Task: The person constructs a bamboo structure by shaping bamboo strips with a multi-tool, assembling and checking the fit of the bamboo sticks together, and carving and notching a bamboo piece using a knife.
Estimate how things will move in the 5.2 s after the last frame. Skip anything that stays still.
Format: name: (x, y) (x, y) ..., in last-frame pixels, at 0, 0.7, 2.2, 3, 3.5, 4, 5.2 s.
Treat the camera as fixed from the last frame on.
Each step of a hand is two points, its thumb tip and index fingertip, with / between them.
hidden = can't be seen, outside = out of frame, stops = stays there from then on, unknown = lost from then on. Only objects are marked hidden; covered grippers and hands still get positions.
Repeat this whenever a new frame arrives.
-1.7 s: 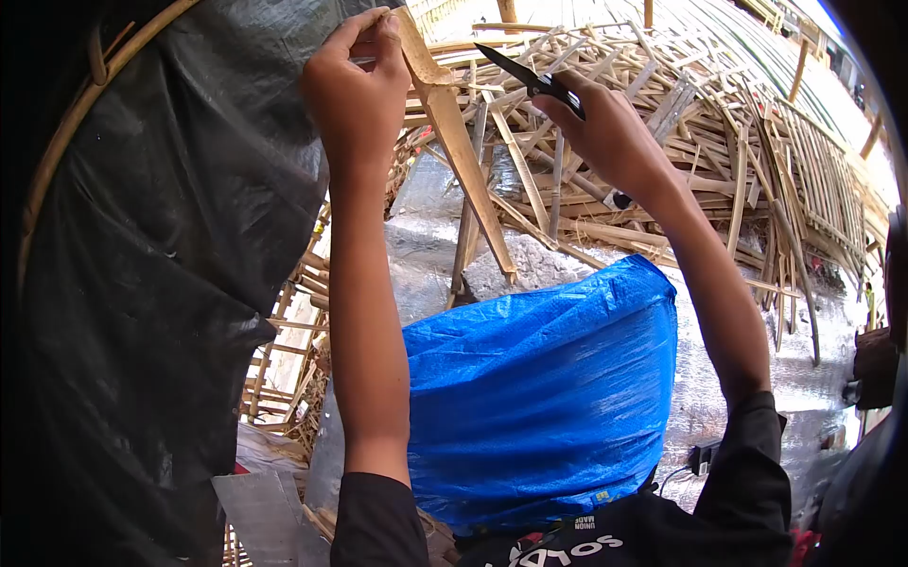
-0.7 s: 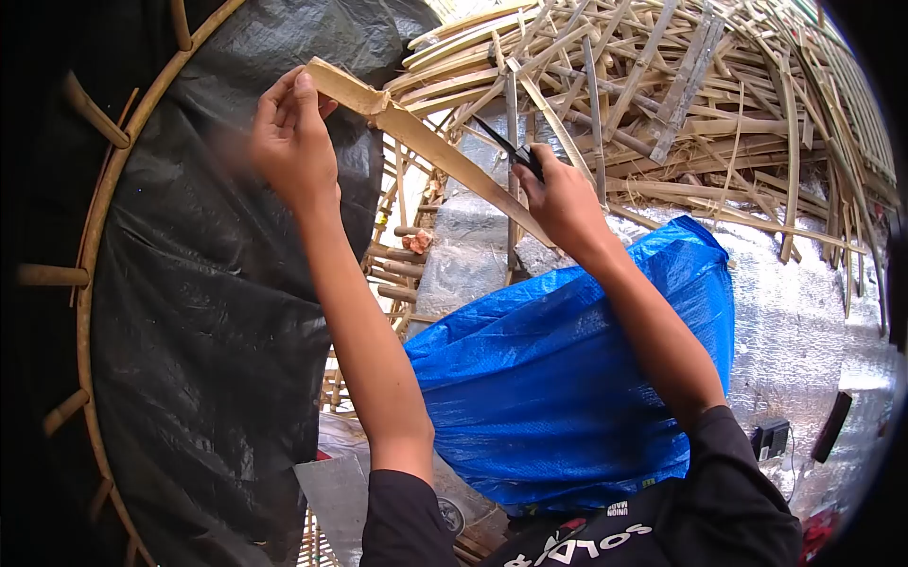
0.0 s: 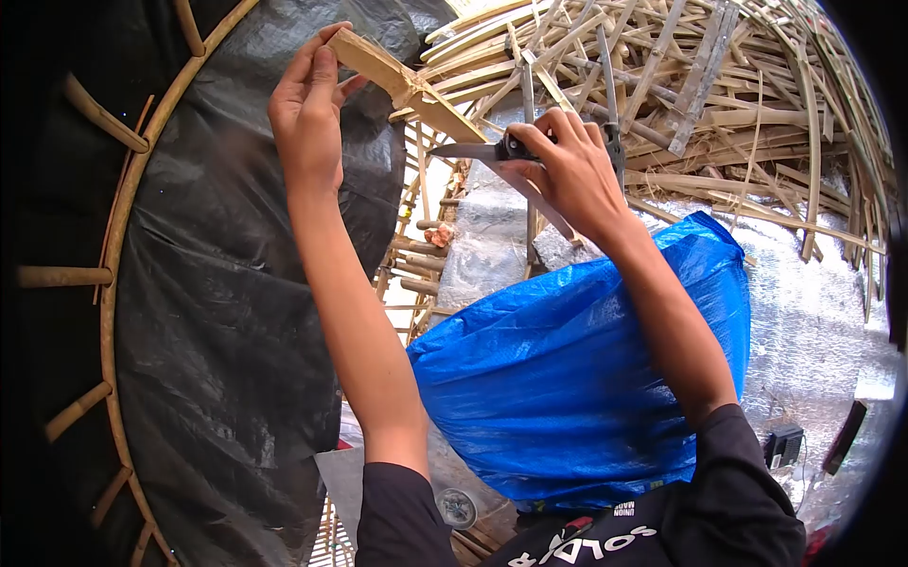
split bamboo strip: (457, 129) (450, 136) (455, 124) (432, 124) (426, 117) (442, 135) (437, 122)
black multi-tool knife: (519, 147) (517, 134) (507, 94) (462, 152) (469, 131) (483, 151) (489, 175)
left hand: (320, 49)/(339, 24) (323, 61)/(336, 40) (341, 43)/(345, 29) (330, 56)/(322, 44) (345, 49)/(334, 51) (337, 58)/(321, 54) (340, 55)/(333, 44)
right hand: (510, 167)/(513, 132) (518, 150)/(496, 125) (506, 122)/(483, 102) (454, 110)/(468, 151) (448, 132)/(478, 166) (461, 163)/(502, 183) (469, 184)/(500, 189)

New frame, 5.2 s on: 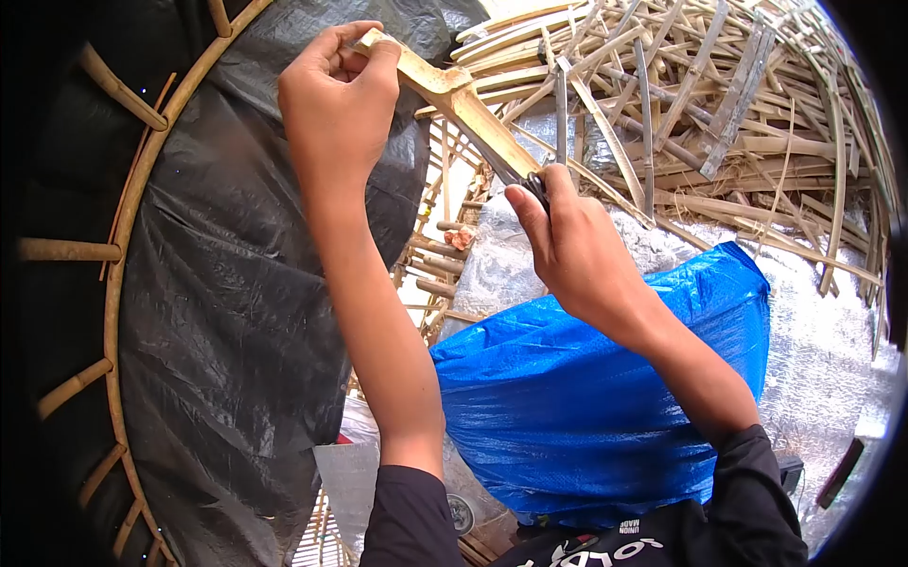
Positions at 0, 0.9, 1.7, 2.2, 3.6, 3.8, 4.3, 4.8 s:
split bamboo strip: (485, 126) (502, 130) (505, 117) (462, 178) (449, 199) (455, 199) (450, 202) (449, 205)
black multi-tool knife: (536, 189) (549, 184) (534, 199) (504, 240) (501, 256) (505, 251) (500, 262) (497, 263)
left hand: (386, 42)/(377, 30) (409, 31)/(388, 27) (334, 113)/(367, 126) (336, 216)/(363, 216) (353, 237)/(369, 231) (362, 235)/(377, 228) (348, 238)/(367, 230) (343, 237)/(366, 230)
right hand: (516, 196)/(545, 204) (530, 186)/(555, 208) (524, 204)/(548, 209) (496, 249)/(523, 246) (489, 264)/(516, 266) (493, 258)/(519, 262) (489, 271)/(516, 271) (485, 270)/(512, 271)

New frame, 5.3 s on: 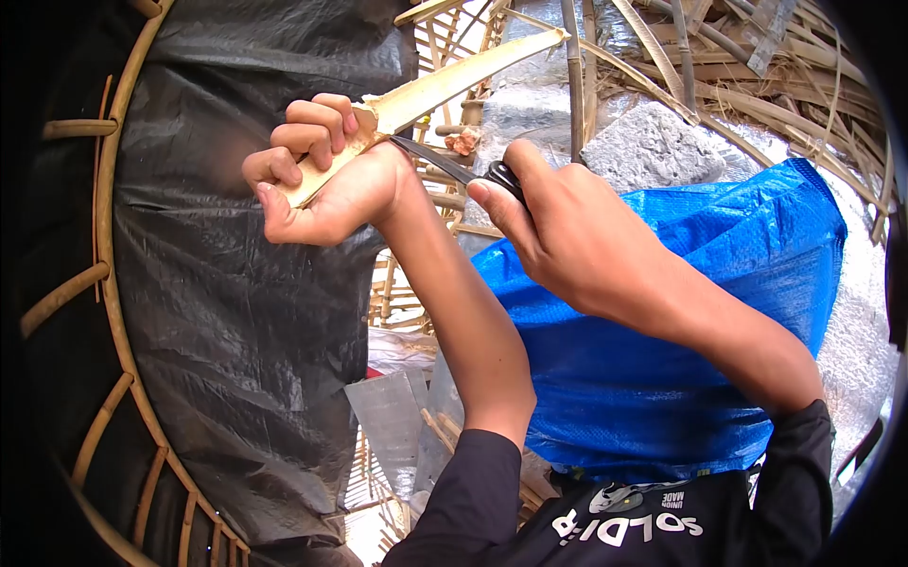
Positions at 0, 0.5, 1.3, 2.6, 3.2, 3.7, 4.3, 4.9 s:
split bamboo strip: (417, 101) (420, 99) (425, 102) (435, 104) (440, 102) (453, 94) (463, 84) (469, 80)
black multi-tool knife: (502, 180) (505, 179) (508, 176) (514, 173) (517, 169) (515, 168) (518, 159) (524, 155)
left hand: (257, 188)/(293, 167) (261, 184)/(296, 163) (264, 176)/(300, 160) (271, 170)/(309, 160) (276, 168)/(316, 160) (271, 186)/(306, 167) (279, 183)/(315, 165) (284, 180)/(321, 161)
right hand: (487, 192)/(527, 191) (491, 191)/(531, 193) (495, 191)/(535, 191) (504, 188)/(545, 189) (506, 184)/(546, 188) (506, 186)/(546, 187) (508, 178)/(548, 181) (507, 171)/(539, 170)

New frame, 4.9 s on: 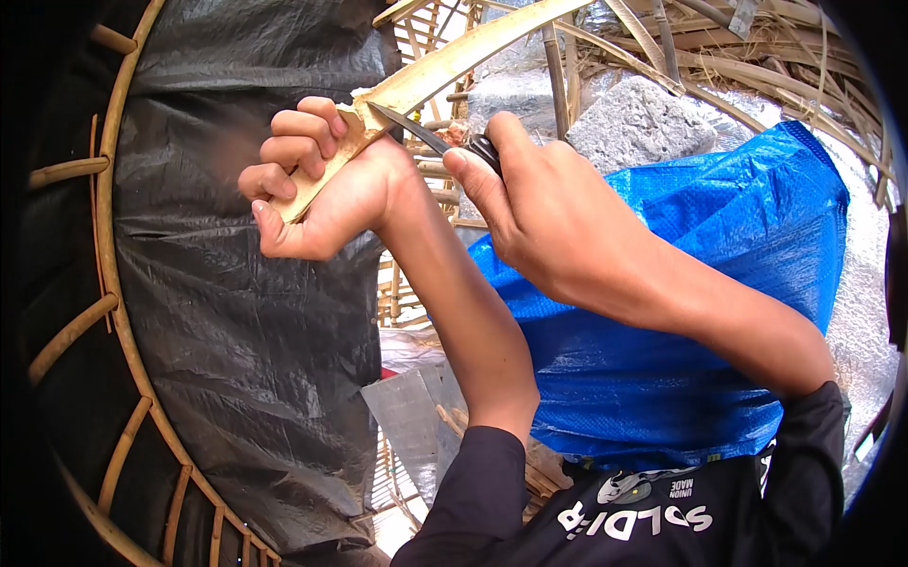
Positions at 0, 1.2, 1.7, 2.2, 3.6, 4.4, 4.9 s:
split bamboo strip: (418, 82) (405, 95) (409, 99) (455, 77) (431, 95) (405, 97) (397, 106)
black multi-tool knife: (484, 150) (479, 167) (511, 123) (536, 91) (451, 142) (528, 75) (518, 93)
left hand: (253, 208)/(286, 185) (234, 232)/(269, 207) (242, 223)/(274, 193) (262, 204)/(310, 168) (248, 223)/(289, 189) (219, 286)/(258, 245) (222, 278)/(260, 245)
right hand: (465, 169)/(504, 163) (466, 188)/(510, 180) (447, 152)/(489, 161) (472, 110)/(491, 117) (455, 148)/(503, 169) (494, 83)/(550, 106) (485, 106)/(544, 119)

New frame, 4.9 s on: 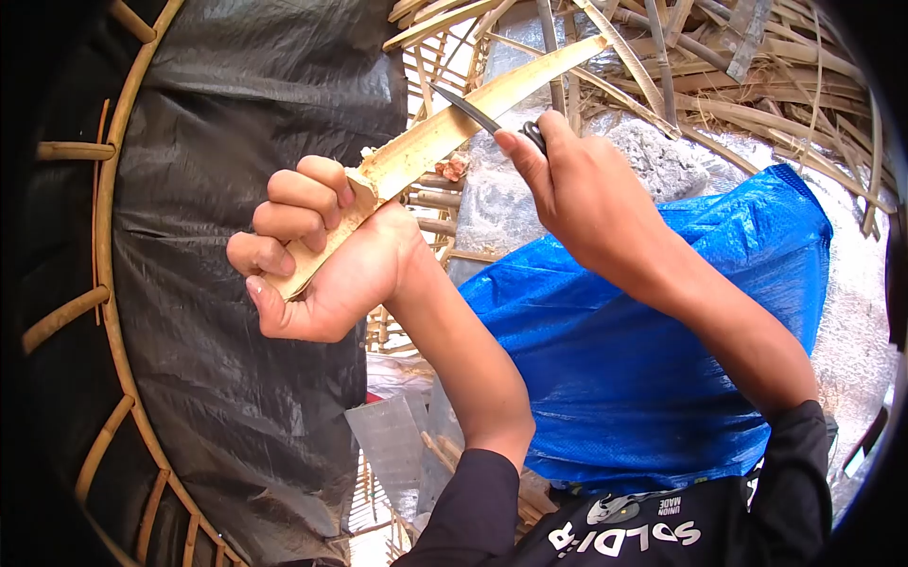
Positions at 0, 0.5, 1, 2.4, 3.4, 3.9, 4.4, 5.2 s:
split bamboo strip: (428, 142) (436, 134) (413, 139) (429, 117) (421, 137) (392, 157) (382, 196) (420, 190)
black multi-tool knife: (533, 137) (509, 167) (527, 133) (510, 159) (544, 115) (523, 143) (486, 216) (495, 210)
left hand: (246, 288)/(284, 259) (236, 296)/(276, 273) (228, 319)/(263, 293) (229, 340)/(257, 326) (217, 356)/(250, 342) (224, 344)/(255, 332) (244, 278)/(275, 268) (265, 221)/(291, 225)
right hand: (504, 148)/(554, 163) (483, 178)/(540, 171) (490, 155)/(550, 154) (484, 170)/(542, 167) (512, 131)/(567, 137) (489, 157)/(545, 158) (458, 240)/(506, 212) (465, 236)/(519, 206)

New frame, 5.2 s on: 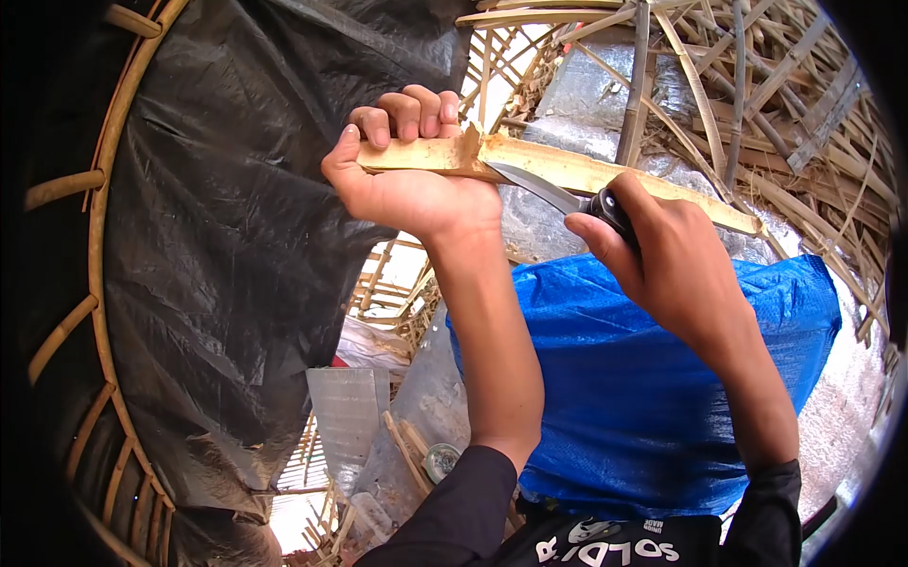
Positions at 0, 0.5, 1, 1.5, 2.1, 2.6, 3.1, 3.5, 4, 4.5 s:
split bamboo strip: (550, 164) (556, 158) (577, 155) (604, 149) (635, 139) (646, 134) (654, 150) (663, 146) (616, 146) (614, 161)
black multi-tool knife: (609, 213) (619, 203) (637, 186) (614, 235) (617, 237) (623, 228) (612, 231) (623, 232) (605, 258) (593, 225)
left hand: (352, 129)/(381, 146) (365, 126)/(394, 139) (391, 125)/(423, 136) (398, 136)/(428, 146) (423, 129)/(446, 144) (445, 128)/(473, 142) (456, 126)/(485, 141) (460, 124)/(486, 139) (417, 134)/(438, 140) (416, 128)/(431, 135)
right hand: (576, 228)/(627, 217) (585, 209)/(633, 215) (605, 188)/(647, 212) (612, 167)/(606, 254) (619, 162)/(608, 246) (624, 160)/(611, 233) (620, 170)/(606, 247) (627, 164)/(609, 232) (584, 204)/(598, 249) (589, 219)/(603, 256)

